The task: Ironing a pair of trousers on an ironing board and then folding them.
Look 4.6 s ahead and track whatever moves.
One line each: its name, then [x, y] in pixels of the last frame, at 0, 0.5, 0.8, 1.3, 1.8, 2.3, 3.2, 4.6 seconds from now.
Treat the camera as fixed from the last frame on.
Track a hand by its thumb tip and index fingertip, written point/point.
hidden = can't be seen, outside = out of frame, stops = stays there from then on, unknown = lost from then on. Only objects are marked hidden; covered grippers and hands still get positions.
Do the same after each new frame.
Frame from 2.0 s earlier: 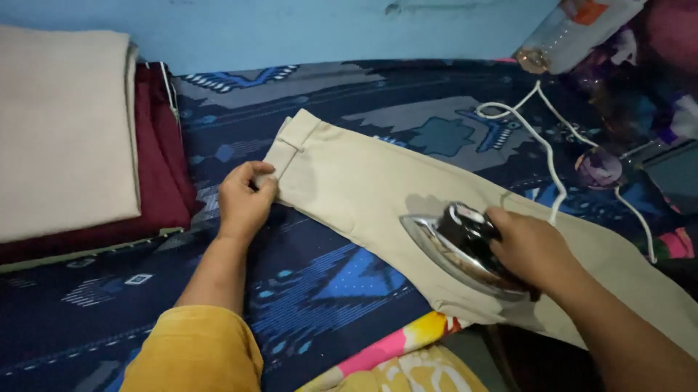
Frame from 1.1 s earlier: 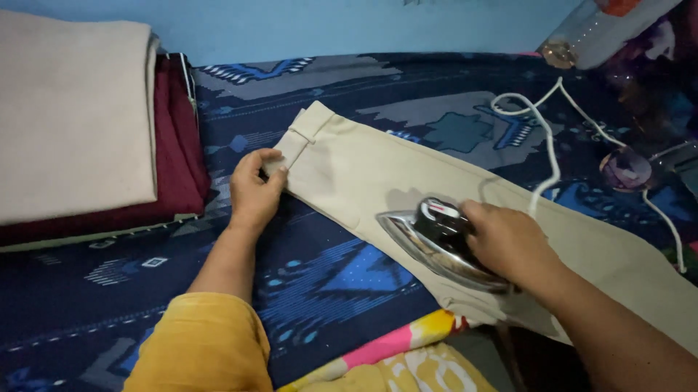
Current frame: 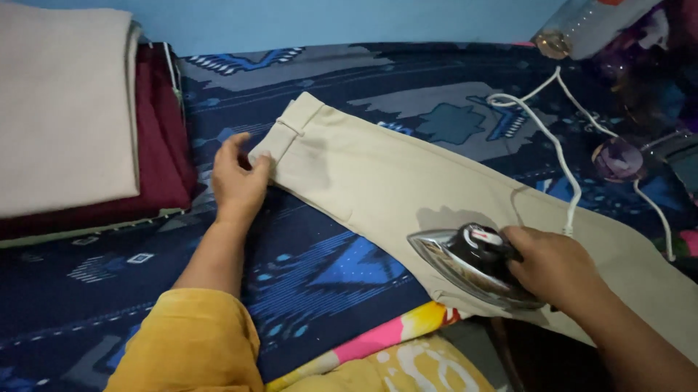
black and chrome iron: [476, 265] [458, 259] [411, 231] [465, 281] [459, 227] [377, 135] [383, 151] [349, 156]
beige trousers: [447, 207] [448, 211] [456, 215] [448, 206] [458, 209] [452, 218] [462, 219] [415, 204]
left hand: [263, 158]/[246, 137] [274, 164]/[247, 134] [272, 160]/[245, 134] [266, 162]/[241, 137] [353, 213]/[341, 178] [353, 210]/[336, 178] [323, 174]/[309, 146] [197, 112]/[203, 94]
right hand: [520, 263]/[509, 244] [502, 259]/[488, 237] [441, 225]/[431, 202] [508, 286]/[496, 257] [489, 225]/[491, 201] [398, 113]/[396, 103] [402, 128]/[398, 120] [369, 139]/[367, 121]

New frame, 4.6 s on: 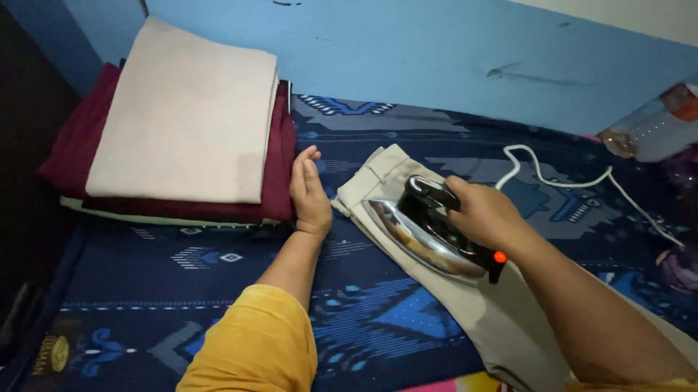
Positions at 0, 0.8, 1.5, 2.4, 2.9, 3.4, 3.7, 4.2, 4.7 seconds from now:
black and chrome iron: [429, 226] [396, 247] [414, 193] [438, 199] [475, 241] [503, 293] [585, 363] [560, 288] [552, 278]
beige trousers: [502, 299] [502, 299] [508, 298] [512, 299] [522, 311] [544, 322] [558, 316] [567, 334] [549, 326]
left hand: [307, 163]/[314, 148] [291, 151]/[327, 125] [378, 214]/[361, 188] [378, 215]/[363, 190] [377, 217]/[360, 192] [374, 223]/[365, 196] [374, 220]/[363, 192] [367, 219]/[353, 199] [394, 172]/[370, 164]
right hand: [452, 216]/[452, 199] [424, 239]/[416, 219] [441, 179]/[441, 167] [462, 181]/[461, 171] [502, 229]/[505, 213] [534, 290]/[526, 276] [643, 382]/[634, 351] [592, 285]/[589, 271] [585, 272]/[581, 259]

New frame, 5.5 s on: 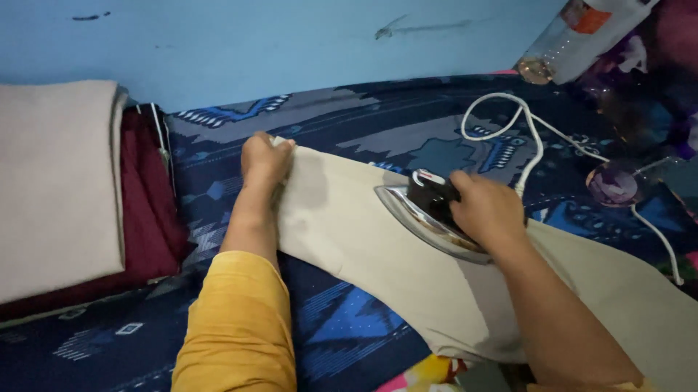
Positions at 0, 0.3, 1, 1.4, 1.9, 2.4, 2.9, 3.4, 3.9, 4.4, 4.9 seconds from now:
black and chrome iron: [434, 215] [372, 191] [520, 229] [424, 205] [395, 216] [556, 285] [437, 191] [565, 243] [544, 263] [480, 155] [479, 122]
left hand: [291, 146]/[274, 146] [282, 146]/[267, 147] [279, 147]/[268, 153] [284, 148]/[270, 151] [285, 150]/[270, 153] [278, 148]/[267, 153] [306, 167]/[285, 144] [292, 165]/[273, 151] [289, 163]/[277, 155] [293, 168]/[274, 156] [293, 168]/[277, 157]
right hand: [457, 203]/[462, 191] [396, 172]/[391, 165] [553, 215]/[556, 202] [453, 192]/[452, 182] [415, 204]/[410, 190] [598, 288]/[599, 262] [461, 182]/[458, 167] [591, 231]/[593, 219] [573, 262]/[575, 243] [502, 137]/[497, 130] [501, 116]/[503, 104]

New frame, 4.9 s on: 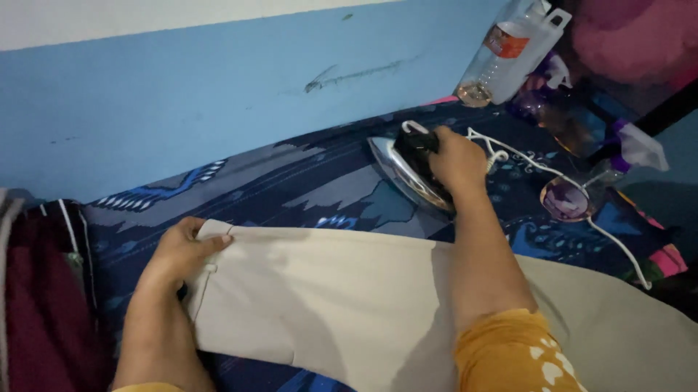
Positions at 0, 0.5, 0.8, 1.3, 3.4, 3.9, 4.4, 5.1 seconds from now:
black and chrome iron: [414, 166] [461, 120] [458, 125] [459, 145] stops
beige trousers: [414, 316] [413, 313] [414, 312] [428, 317] [412, 291] [438, 329] [417, 287] [402, 289]
left hand: [230, 243]/[213, 232] [229, 241]/[211, 230] [234, 236]/[217, 225] [228, 239]/[218, 216] [151, 340]/[153, 331] [219, 247]/[194, 230] [209, 256]/[171, 259] [191, 268]/[148, 276]
right hand: [437, 153]/[437, 141] [474, 132]/[494, 132] [473, 137]/[489, 136] [515, 263]/[525, 238] [637, 356]/[631, 333] unknown

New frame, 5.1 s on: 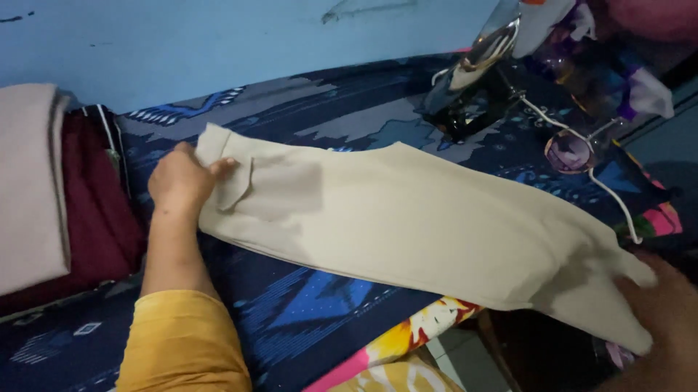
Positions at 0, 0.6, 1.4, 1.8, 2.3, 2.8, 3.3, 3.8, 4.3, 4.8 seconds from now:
black and chrome iron: [474, 85] [479, 79] [310, 139] [236, 163] [263, 182] [372, 213] [393, 167] [413, 189] stops
beige trousers: [409, 220] [372, 204] [354, 216] [341, 213] [341, 213] [353, 200] [372, 206] [377, 212] stops
left hand: [230, 164]/[194, 168] [220, 163]/[201, 167] [184, 114]/[159, 105] [141, 94]/[125, 89] [179, 105]/[174, 99] [262, 152]/[247, 125] [260, 154]/[244, 125] [242, 157]/[216, 144] [231, 180]/[225, 163] [231, 184]/[226, 163]
right hand: [623, 284]/[641, 262] [486, 115]/[496, 103] [321, 120]/[327, 97] [245, 141]/[250, 120] [281, 162]/[277, 139] [398, 198]/[390, 169] [417, 151]/[414, 126] [444, 174]/[438, 150] stops

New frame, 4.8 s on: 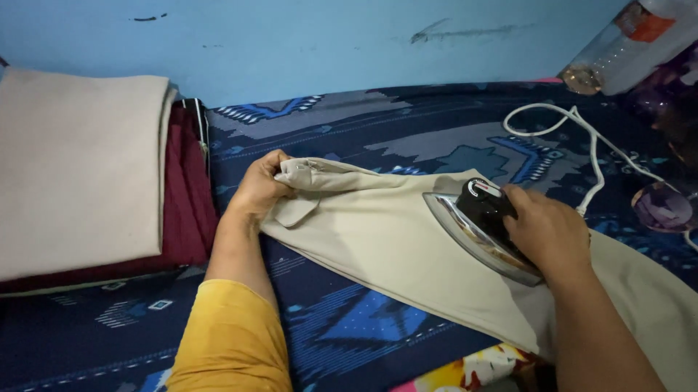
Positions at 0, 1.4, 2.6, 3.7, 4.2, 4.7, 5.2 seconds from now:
black and chrome iron: [483, 230] [438, 193] [468, 252] [442, 293] [392, 274] [526, 317] [379, 202]
beige trousers: [453, 250] [452, 256] [477, 259] [454, 254] [450, 260] [443, 257] [452, 265]
left hand: [291, 194]/[290, 174] [279, 167]/[275, 168] [303, 182]/[276, 184] [298, 177]/[275, 181] [294, 177]/[271, 178] [297, 175]/[273, 175] [297, 178]/[276, 173]
right hand: [513, 215]/[511, 192] [459, 180]/[456, 160] [496, 247]/[489, 220] [484, 289]/[465, 259] [423, 265]/[397, 237] [572, 317]/[559, 278] [401, 189]/[395, 167]

